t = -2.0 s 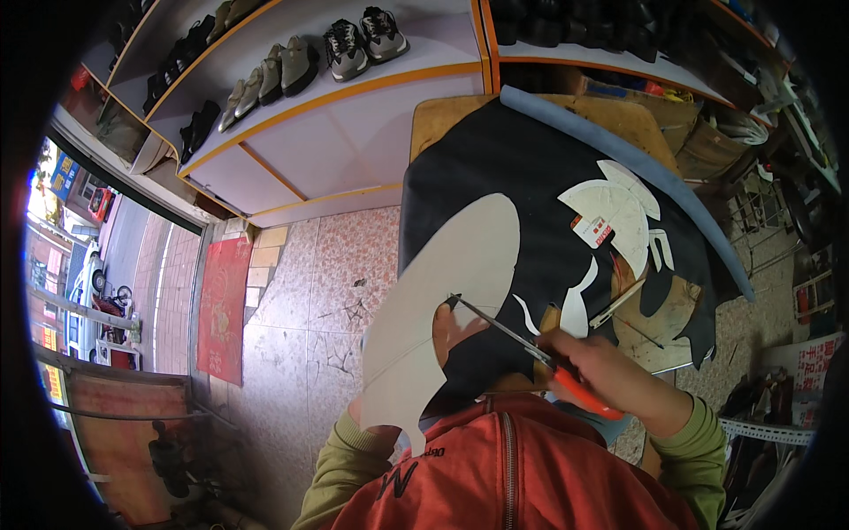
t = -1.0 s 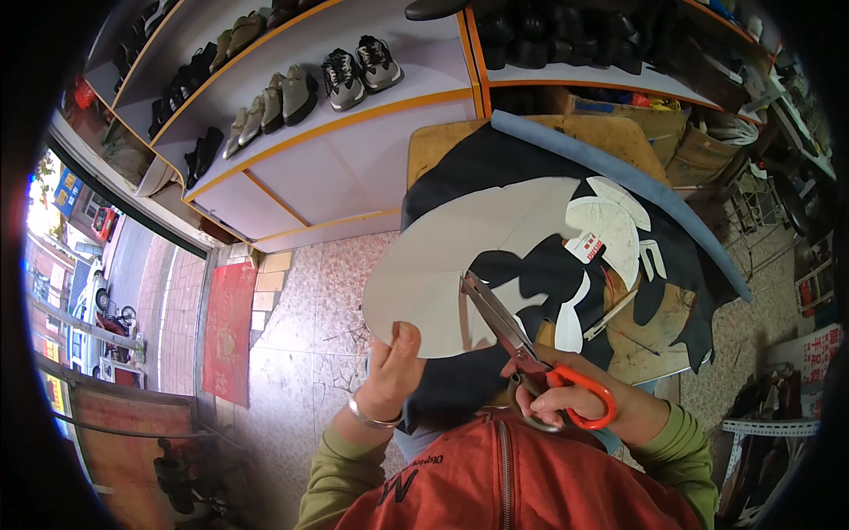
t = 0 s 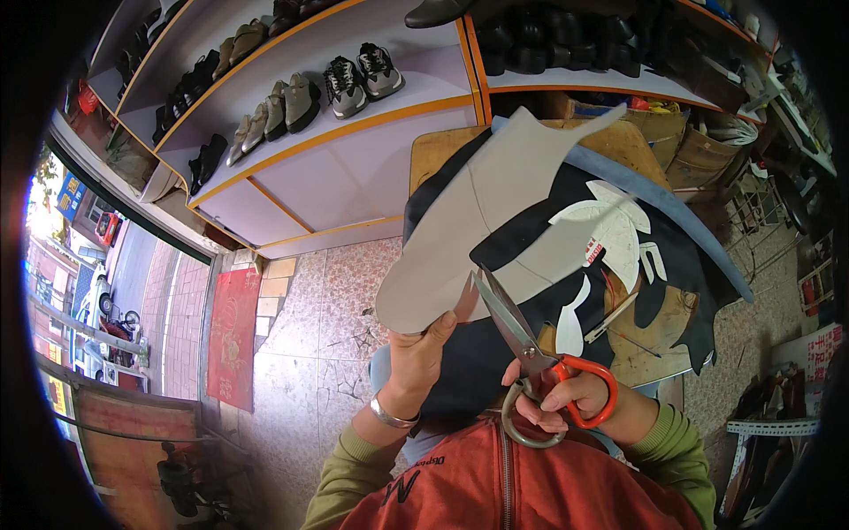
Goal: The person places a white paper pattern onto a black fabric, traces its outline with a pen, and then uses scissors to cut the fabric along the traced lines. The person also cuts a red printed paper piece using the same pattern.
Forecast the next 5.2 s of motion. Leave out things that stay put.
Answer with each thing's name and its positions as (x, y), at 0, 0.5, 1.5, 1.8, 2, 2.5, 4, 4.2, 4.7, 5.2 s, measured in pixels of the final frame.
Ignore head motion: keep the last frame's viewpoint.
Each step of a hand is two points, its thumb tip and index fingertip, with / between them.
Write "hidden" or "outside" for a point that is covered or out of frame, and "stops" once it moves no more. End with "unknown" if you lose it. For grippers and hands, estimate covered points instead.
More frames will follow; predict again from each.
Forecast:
white and red paper shoe pattern: (462, 245) (456, 292) (491, 268) (491, 286) (499, 281) (473, 243) (470, 250) (466, 237) (446, 259) (486, 258)
large scissors with orange handle: (535, 359) (544, 336) (564, 342) (567, 312) (567, 310) (541, 355) (548, 356) (549, 356) (541, 347) (632, 263)
left hand: (445, 310)/(441, 290) (425, 322)/(411, 312) (472, 323)/(482, 265) (474, 320)/(475, 278) (473, 305)/(470, 285) (426, 310)/(432, 274) (426, 309)/(424, 276) (462, 326)/(457, 297) (437, 290)/(439, 273) (463, 285)/(457, 253)
right hand: (548, 402)/(502, 378) (560, 353)/(552, 318) (569, 385)/(531, 357) (581, 321)/(572, 289) (585, 329)/(571, 291) (563, 398)/(509, 379) (570, 403)/(523, 381) (578, 406)/(516, 390) (552, 398)/(515, 367) (602, 310)/(596, 255)

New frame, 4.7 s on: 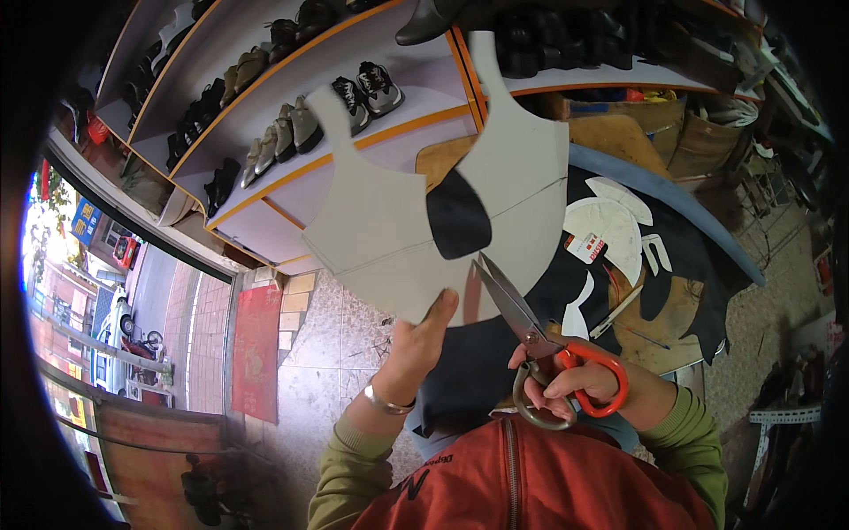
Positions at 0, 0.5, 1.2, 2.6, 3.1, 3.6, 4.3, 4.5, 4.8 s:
white and red paper shoe pattern: (444, 265) (482, 261) (482, 280) (474, 304) (467, 307) (461, 308) (464, 302) (465, 301) (477, 285)
large scissors with orange handle: (537, 343) (621, 257) (595, 276) (597, 287) (590, 289) (590, 288) (591, 276) (590, 276) (622, 249)
left hand: (437, 294)/(439, 278) (461, 288)/(456, 258) (441, 291)/(463, 266) (432, 303)/(462, 277) (417, 310)/(452, 280) (409, 313)/(444, 279) (410, 304)/(444, 276) (409, 301)/(443, 274) (421, 291)/(449, 268)
right hand: (548, 393)/(513, 364) (592, 304)/(587, 252) (618, 270)/(601, 244) (626, 272)/(592, 254) (602, 273)/(586, 252) (625, 271)/(584, 249) (619, 260)/(590, 241) (617, 262)/(589, 241) (592, 280)/(593, 232)

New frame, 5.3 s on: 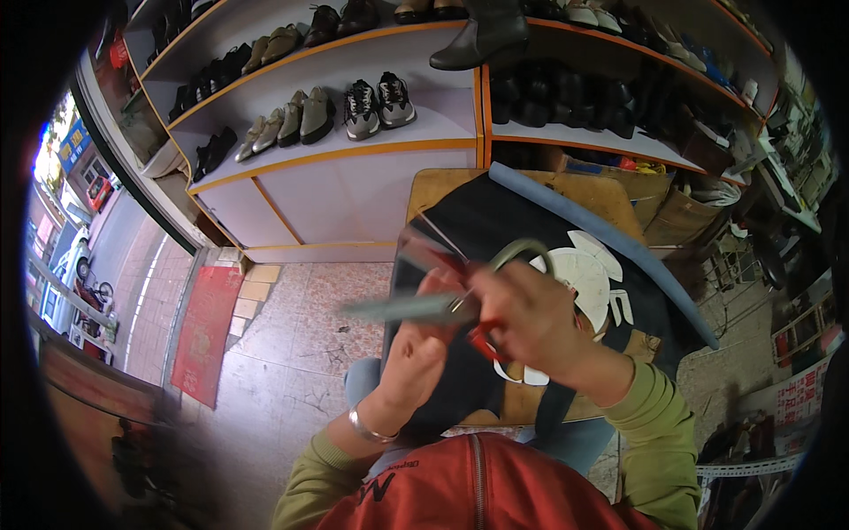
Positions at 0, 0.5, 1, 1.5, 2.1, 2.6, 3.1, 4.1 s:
white and red paper shoe pattern: (438, 254) (464, 286) (477, 295) (452, 293) (460, 301) (461, 306) (464, 316) (460, 303)
large scissors with orange handle: (460, 307) (441, 381) (583, 280) (572, 307) (563, 308) (570, 307) (569, 314) (569, 315)
left hand: (425, 335)/(431, 282) (401, 310)/(435, 297) (410, 325)/(441, 293) (414, 331)/(434, 298) (423, 336)/(443, 303) (420, 334)/(442, 309) (419, 337)/(442, 313) (411, 322)/(431, 302)
right hand: (493, 303)/(475, 269) (466, 366)/(445, 340) (538, 310)/(560, 274) (582, 309)/(573, 279) (583, 306)/(568, 282) (596, 304)/(575, 279) (592, 306)/(571, 278) (583, 314)/(568, 287)

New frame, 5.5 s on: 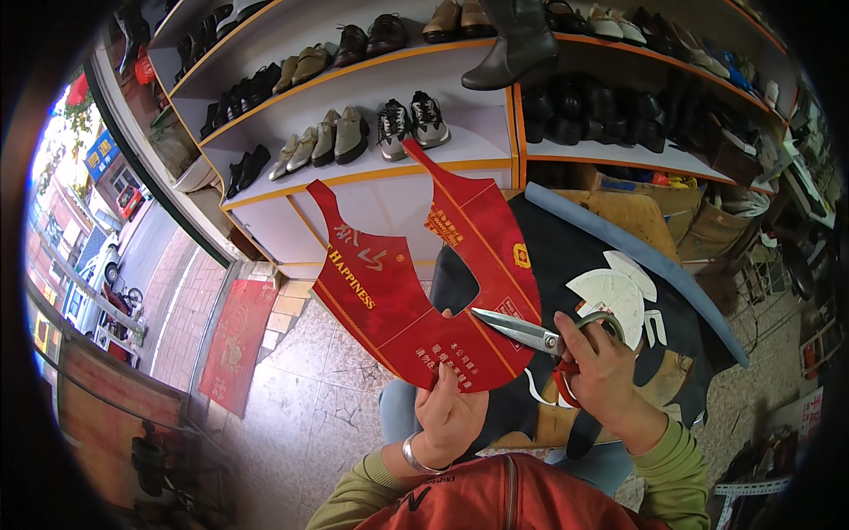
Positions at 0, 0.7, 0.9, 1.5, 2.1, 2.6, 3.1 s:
white and red paper shoe pattern: (435, 315) (434, 317) (434, 317) (435, 316) (419, 295) (324, 343) (320, 336)
large scissors with orange handle: (552, 343) (554, 343) (556, 342) (563, 330) (672, 281) (658, 219) (649, 223)
left hand: (441, 366)/(434, 327) (440, 370)/(435, 327) (439, 368)/(433, 325) (444, 364)/(441, 323) (414, 339)/(408, 323) (342, 367)/(329, 354) (337, 367)/(322, 356)
right hand: (569, 354)/(559, 314) (571, 354)/(562, 314) (574, 352)/(565, 310) (592, 331)/(575, 299) (667, 287)/(677, 270) (663, 233)/(660, 213) (657, 232)/(653, 217)

